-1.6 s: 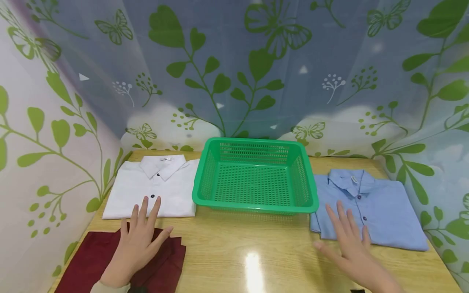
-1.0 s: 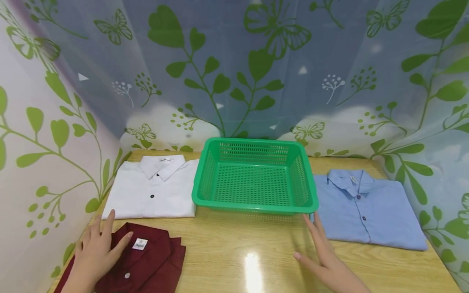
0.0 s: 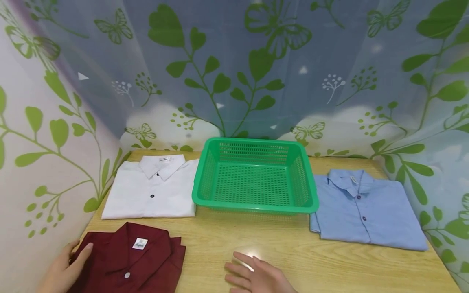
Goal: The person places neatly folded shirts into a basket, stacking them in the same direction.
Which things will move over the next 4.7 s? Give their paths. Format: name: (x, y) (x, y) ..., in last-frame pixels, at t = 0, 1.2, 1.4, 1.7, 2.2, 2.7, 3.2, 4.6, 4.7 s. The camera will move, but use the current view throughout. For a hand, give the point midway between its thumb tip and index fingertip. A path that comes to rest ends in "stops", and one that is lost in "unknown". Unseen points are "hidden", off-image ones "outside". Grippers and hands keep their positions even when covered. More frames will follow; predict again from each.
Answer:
folded maroon shirt: (126, 268) (126, 267) (127, 267) (130, 267) (140, 271) (157, 274) (175, 274) (249, 252) (254, 244)
left hand: (93, 238) (92, 255) (94, 257) (103, 253) (113, 257) (130, 257) (149, 258) (208, 226) (212, 220)
right hand: (241, 249) (200, 263) (192, 265) (184, 268) (183, 266) (187, 274) (200, 270) (288, 225) unknown

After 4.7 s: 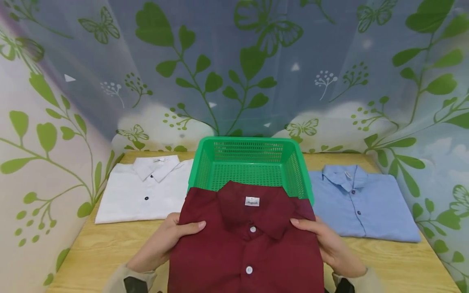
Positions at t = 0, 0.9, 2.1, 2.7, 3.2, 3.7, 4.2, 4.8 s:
folded maroon shirt: (248, 245) (261, 183) (252, 172) (250, 175) stops
left hand: (207, 221) (224, 164) (220, 155) (221, 160) (217, 160) (218, 156) (225, 163) (223, 166)

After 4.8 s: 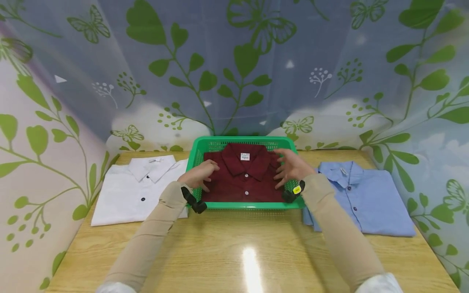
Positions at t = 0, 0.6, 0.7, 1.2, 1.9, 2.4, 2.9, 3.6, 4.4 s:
left hand: (219, 166) (230, 156) (233, 155) (256, 165) (287, 184) (309, 212) (315, 230) (315, 229) (306, 231)
right hand: (275, 154) (281, 148) (283, 148) (309, 156) (351, 169) (373, 184) (379, 195) (394, 206) (392, 214)

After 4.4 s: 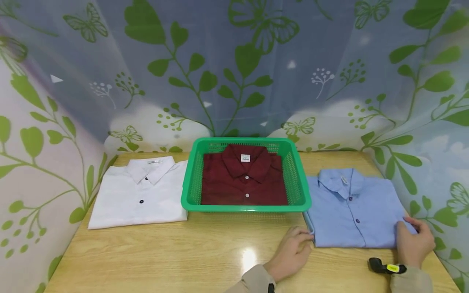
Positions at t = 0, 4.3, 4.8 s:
folded light blue shirt: (356, 212) (370, 266) hidden
left hand: (307, 234) (344, 253) (327, 233)

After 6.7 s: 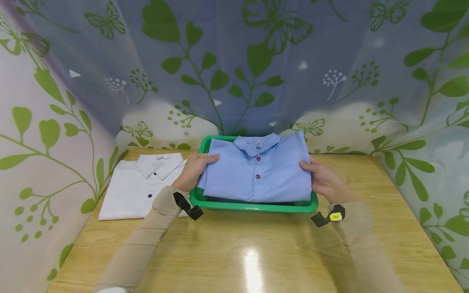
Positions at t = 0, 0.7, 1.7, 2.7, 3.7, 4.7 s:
folded light blue shirt: (257, 168) (251, 174) (251, 177) stops
left hand: (221, 157) (214, 164) (225, 164) (250, 156) (229, 160) (227, 154)
right hand: (293, 156) (286, 162) (287, 165) (264, 157) (271, 163) (268, 165)

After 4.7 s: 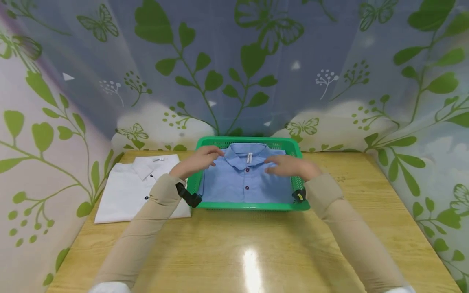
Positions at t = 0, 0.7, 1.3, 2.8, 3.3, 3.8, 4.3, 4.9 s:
folded white shirt: (143, 190) (143, 190) (143, 190) (146, 193) (143, 209) (141, 229) (141, 242) (141, 246)
left hand: (223, 154) (194, 175) (158, 199) (107, 215) (96, 235) (91, 255) unknown
right hand: (263, 164) (243, 185) (198, 221) (190, 225) (191, 244) (192, 267) (196, 269) (191, 256)

